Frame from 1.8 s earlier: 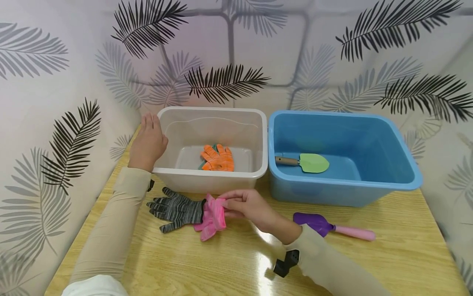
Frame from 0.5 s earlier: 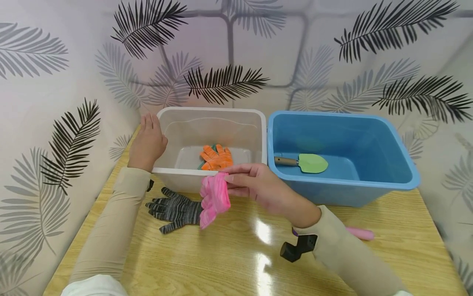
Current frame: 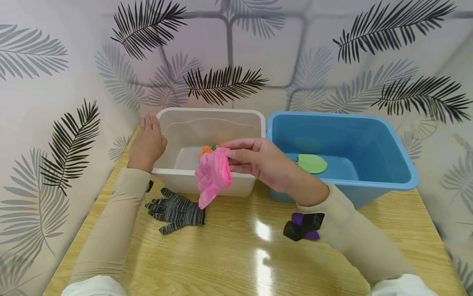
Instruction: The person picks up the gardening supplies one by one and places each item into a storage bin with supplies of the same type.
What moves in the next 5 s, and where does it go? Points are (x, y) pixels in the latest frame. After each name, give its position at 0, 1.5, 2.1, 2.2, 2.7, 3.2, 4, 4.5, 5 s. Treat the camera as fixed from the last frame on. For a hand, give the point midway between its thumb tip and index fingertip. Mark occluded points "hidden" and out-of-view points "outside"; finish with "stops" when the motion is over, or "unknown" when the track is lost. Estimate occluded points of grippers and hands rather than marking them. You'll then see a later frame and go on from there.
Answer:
pink glove: (213, 175) (206, 127) (204, 134) (204, 135) (205, 140) (203, 145) (199, 160) stops
right hand: (228, 151) (213, 112) (207, 123) (207, 123) (207, 126) (204, 132) (203, 133) (202, 128) (194, 137)

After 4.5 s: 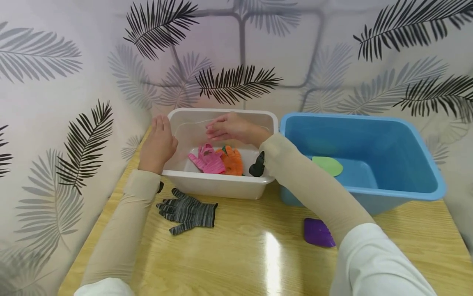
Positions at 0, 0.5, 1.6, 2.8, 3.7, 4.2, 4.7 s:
right hand: (212, 129) (204, 139) (227, 213) (217, 213) (220, 201) stops

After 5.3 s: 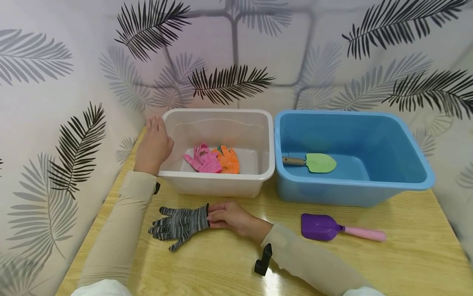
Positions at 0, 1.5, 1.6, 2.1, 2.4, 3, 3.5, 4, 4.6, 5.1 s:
gray and black knit glove: (182, 224) (206, 203) (208, 200) (218, 152) (223, 135) (223, 123) (214, 125) (207, 130) (207, 136) (207, 145)
right hand: (212, 209) (222, 194) (223, 190) (237, 146) (238, 129) (233, 116) (224, 119) (217, 124) (217, 130) (215, 131)

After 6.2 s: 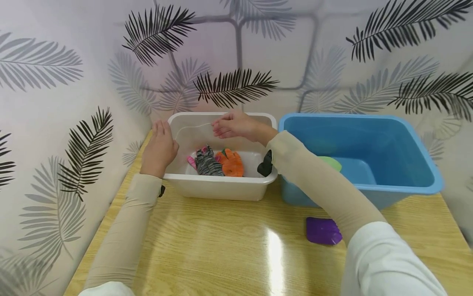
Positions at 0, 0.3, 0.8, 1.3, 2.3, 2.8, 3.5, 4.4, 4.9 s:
left hand: (176, 132) (176, 132) (176, 133) (177, 132) (177, 132) (177, 132) (178, 131) (245, 144) (340, 214)
right hand: (218, 127) (226, 110) (303, 90) (396, 106) (405, 131) stops

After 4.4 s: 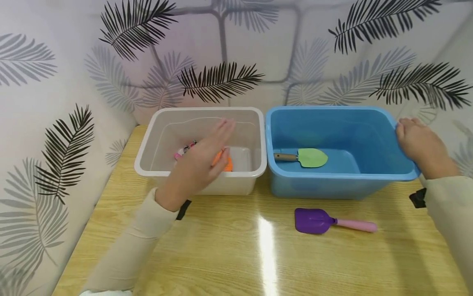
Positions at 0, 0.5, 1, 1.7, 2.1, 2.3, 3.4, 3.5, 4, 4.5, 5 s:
purple scoop with pink handle: (333, 222) (333, 222) (333, 222) (335, 222) (335, 224) (338, 225) (346, 213) (345, 211) (351, 201) (356, 163) (344, 108)
left hand: (231, 139) (325, 204) (344, 221) (343, 219) (343, 220) (346, 221) (347, 210) (346, 209) (353, 197) (354, 158) (341, 102)

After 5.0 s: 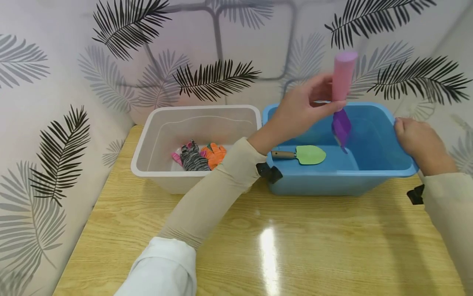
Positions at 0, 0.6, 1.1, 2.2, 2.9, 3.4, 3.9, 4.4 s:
purple scoop with pink handle: (339, 105) (317, 104) (309, 124) (307, 141) (312, 147) (312, 167) stops
left hand: (337, 99) (314, 99) (311, 116) (309, 123) (307, 116) (309, 112) (314, 103) (323, 92)
right hand: (384, 126) (386, 127) (386, 126) (386, 126) (387, 126) (387, 126) (390, 130) (395, 117)

